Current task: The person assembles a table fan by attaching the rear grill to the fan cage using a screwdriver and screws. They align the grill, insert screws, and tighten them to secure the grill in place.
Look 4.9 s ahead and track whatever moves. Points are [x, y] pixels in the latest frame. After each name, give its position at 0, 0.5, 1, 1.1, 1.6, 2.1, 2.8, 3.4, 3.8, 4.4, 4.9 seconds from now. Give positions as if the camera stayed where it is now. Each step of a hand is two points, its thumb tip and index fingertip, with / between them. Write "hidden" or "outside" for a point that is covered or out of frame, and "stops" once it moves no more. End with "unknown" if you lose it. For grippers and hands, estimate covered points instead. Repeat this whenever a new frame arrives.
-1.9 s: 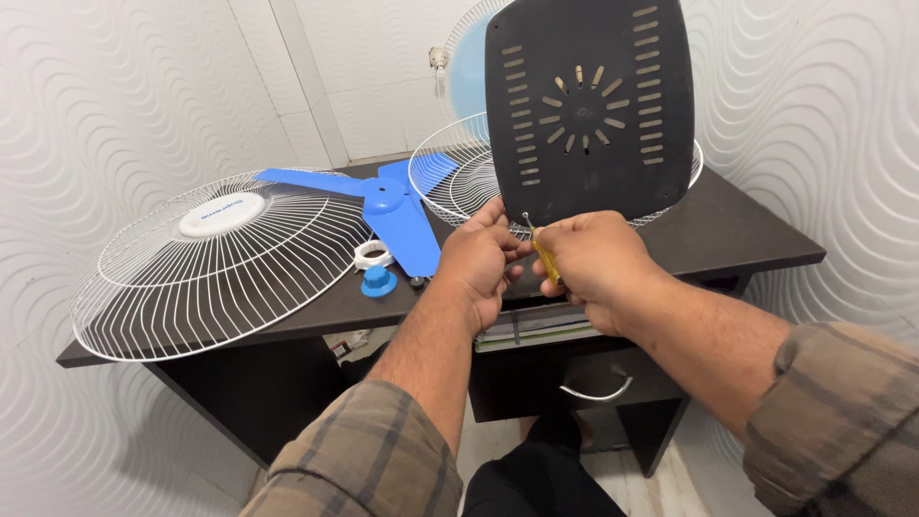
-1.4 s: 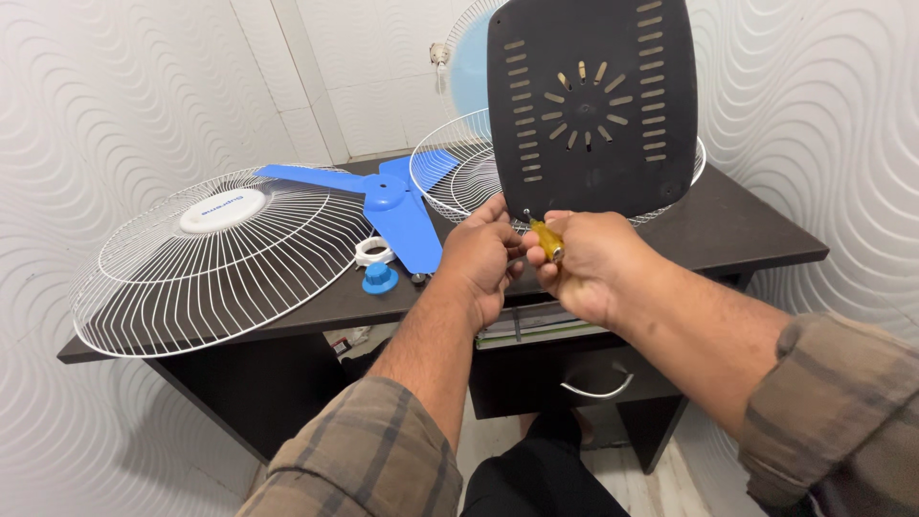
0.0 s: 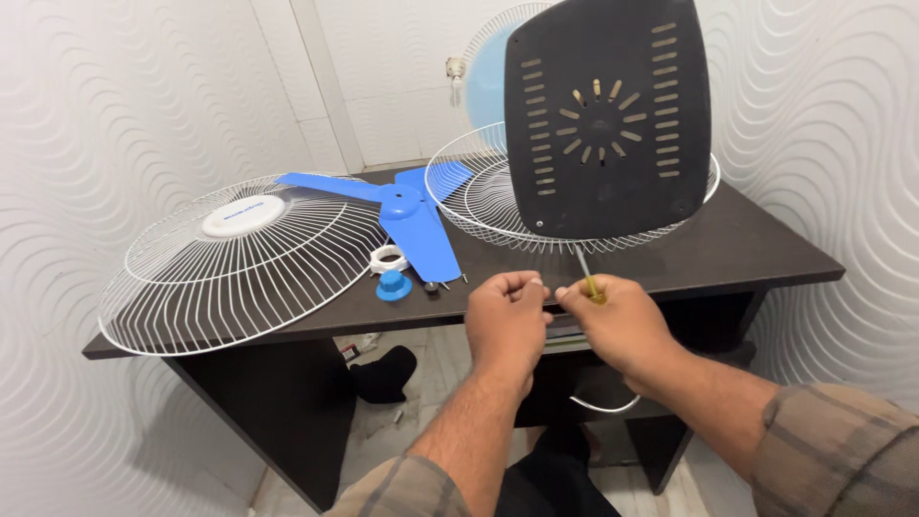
yellow-handled screwdriver: [590, 281] [542, 279] [491, 283] [485, 284] [479, 305] [488, 310] [528, 308] [537, 309] [543, 311] [668, 312] [686, 280]
small silver screw: [464, 277] [464, 277] [464, 277] [464, 277] hidden hidden hidden hidden hidden hidden [612, 282]
left hand: [538, 281]/[540, 279] [453, 303]/[442, 296] [438, 307]/[428, 300] [438, 307]/[432, 308] [441, 311]/[434, 306] [444, 309]/[436, 307] [498, 291]/[506, 287] [510, 299]/[511, 294] [509, 295]/[505, 296] [511, 297]/[507, 299] [607, 287]/[609, 294]
right hand: [559, 290]/[561, 305] [523, 295]/[530, 291] [498, 299]/[481, 279] [500, 305]/[471, 275] [505, 319]/[459, 282] [524, 326]/[473, 282] [570, 329]/[503, 292] [574, 334]/[514, 290] [581, 334]/[521, 289] [662, 324]/[627, 278] [638, 278]/[634, 279]

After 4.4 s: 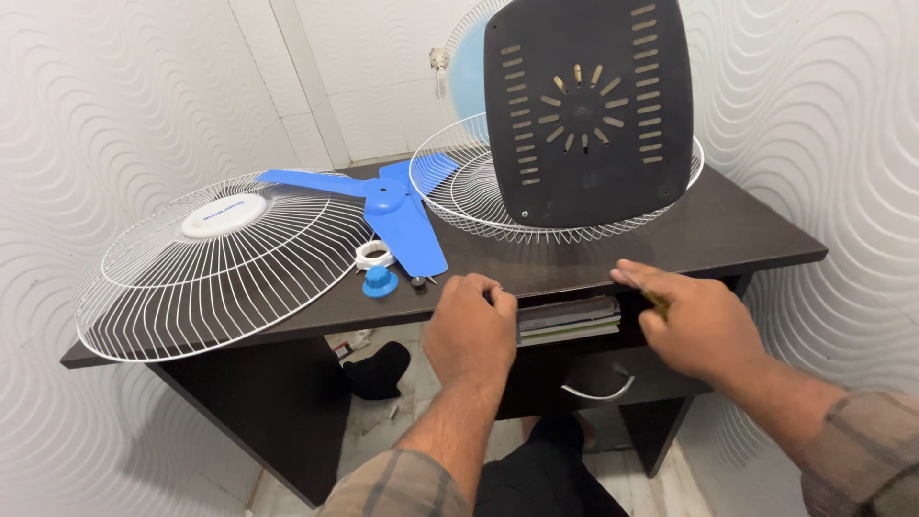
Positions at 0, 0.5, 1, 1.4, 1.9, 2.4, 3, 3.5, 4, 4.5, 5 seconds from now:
yellow-handled screwdriver: [656, 302] [673, 268] [665, 259] [676, 252] [722, 215] [722, 211] [721, 207] [730, 203] [723, 207] [723, 214] [711, 226]
small silver screw: hidden [600, 273] [622, 247] [641, 225] [664, 198] [668, 195] hidden hidden hidden [658, 197] [658, 197]
left hand: [499, 293]/[496, 295] [595, 279]/[597, 285] [607, 255]/[613, 265] [610, 274]/[617, 254] [541, 268]/[488, 210] [547, 268]/[502, 210] [548, 273]/[499, 211] [547, 272]/[499, 209] [546, 271]/[495, 217] [549, 271]/[494, 219] [553, 254]/[503, 220]
right hand: [651, 314]/[614, 269] [626, 269]/[622, 270] [617, 259]/[611, 261] [629, 253]/[624, 249] [663, 206]/[669, 202] [666, 206]/[672, 205] [663, 204]/[669, 205] [666, 202]/[682, 193] [659, 205]/[679, 204] [658, 210]/[677, 209] [668, 233]/[671, 235]

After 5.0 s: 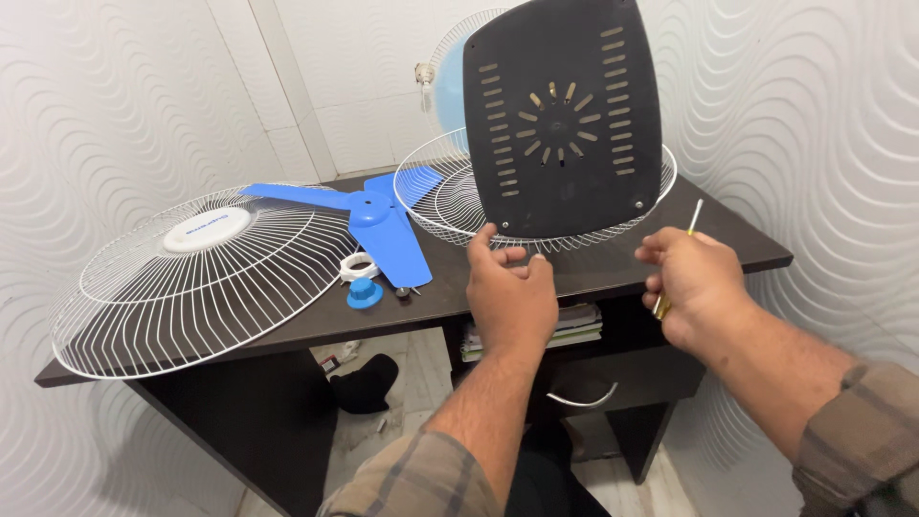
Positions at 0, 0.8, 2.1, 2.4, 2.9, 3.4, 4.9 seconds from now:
yellow-handled screwdriver: [691, 233] [606, 258] [621, 265] [621, 258] [632, 236] [634, 259] [637, 262]
left hand: [539, 262]/[489, 229] [622, 276]/[619, 289] [629, 255]/[638, 277] [626, 251]/[639, 267] [648, 247]/[650, 268] [635, 241]/[646, 264] [639, 251]/[649, 272]
right hand: [650, 240]/[653, 242] [607, 236]/[606, 254] [629, 221]/[633, 235] [634, 213]/[634, 227] [629, 211]/[633, 232] [640, 214]/[634, 228] [639, 213]/[640, 226]

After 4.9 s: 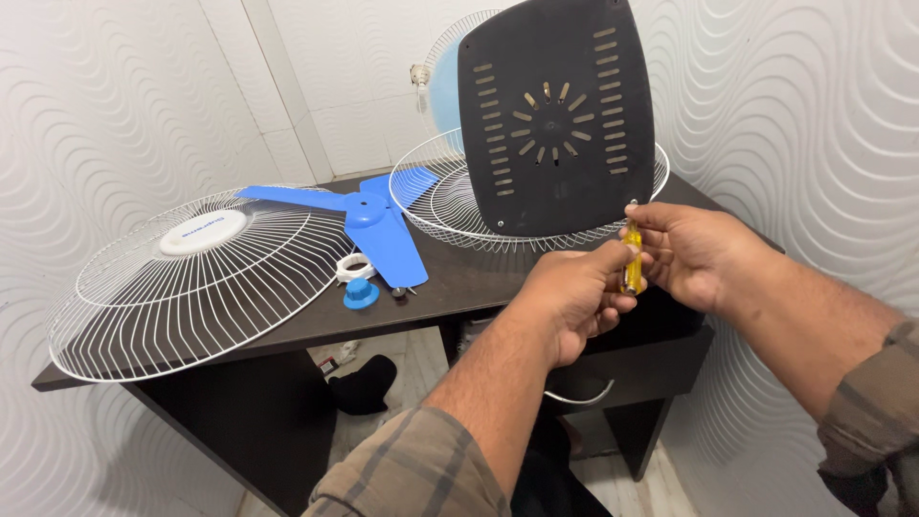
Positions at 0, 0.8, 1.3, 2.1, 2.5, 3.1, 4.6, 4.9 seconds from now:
left hand: [633, 247]/[643, 268] [628, 231]/[641, 260] [640, 237]/[654, 252] [617, 253]/[636, 270] [638, 244]/[646, 263] [628, 231]/[647, 264] [633, 238]/[644, 264] [633, 236]/[639, 260]

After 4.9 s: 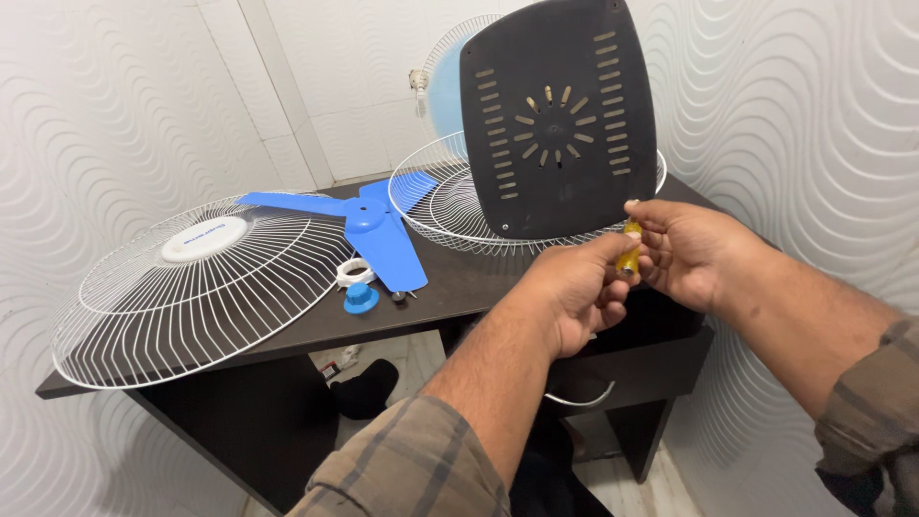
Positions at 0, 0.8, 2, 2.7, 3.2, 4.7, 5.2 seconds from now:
yellow-handled screwdriver: [630, 247] [620, 246] [628, 243] [638, 260] [511, 239] [435, 297] [435, 297]
left hand: [632, 237]/[639, 261] [620, 235]/[632, 255] [631, 236]/[631, 260] [641, 243]/[647, 272] [523, 264]/[512, 275] [515, 236]/[512, 233] [506, 227]/[464, 191]
right hand: [634, 205]/[635, 220] [640, 209]/[630, 219] [636, 202]/[637, 219] [630, 215]/[627, 227] [615, 229]/[608, 244] [642, 167]/[652, 171] [620, 189]/[614, 210]

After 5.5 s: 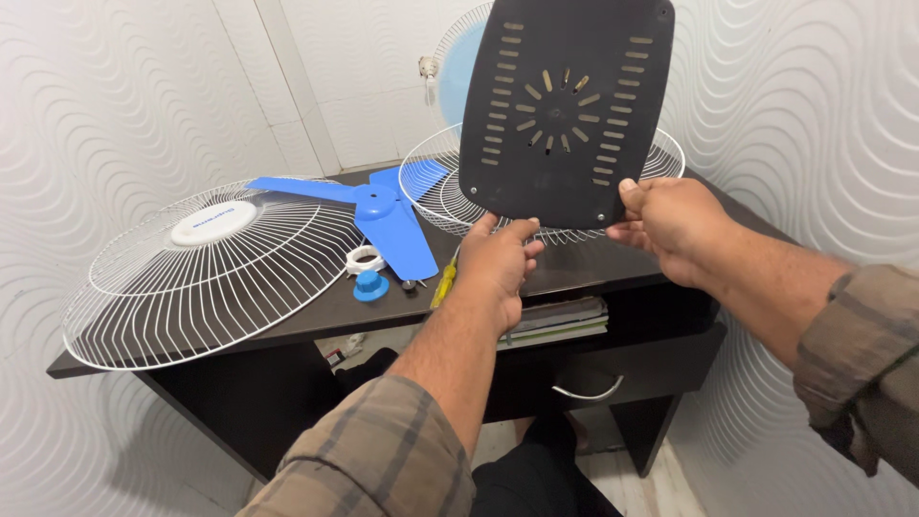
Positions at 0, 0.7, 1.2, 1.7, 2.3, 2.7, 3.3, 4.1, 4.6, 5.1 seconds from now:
black vented fan base: [561, 111] [543, 118] [563, 112] [578, 113] [566, 115] [558, 116] [571, 105] [566, 116] [550, 115] [551, 115]
left hand: [537, 224]/[504, 209] [498, 227]/[481, 221] [521, 225]/[490, 188] [527, 217]/[517, 190] [501, 221]/[483, 164] [487, 214]/[454, 157] [484, 186]/[466, 135] [486, 189]/[488, 166] [482, 212]/[454, 158] [479, 212]/[452, 159]
right hand: [622, 181]/[611, 202] [606, 147]/[614, 158] [623, 144]/[618, 152] [607, 182]/[596, 179] [661, 112]/[659, 116] [655, 119]/[651, 122] [662, 129]/[659, 129] [640, 177]/[651, 153] [634, 155]/[627, 141] [630, 165]/[632, 143]

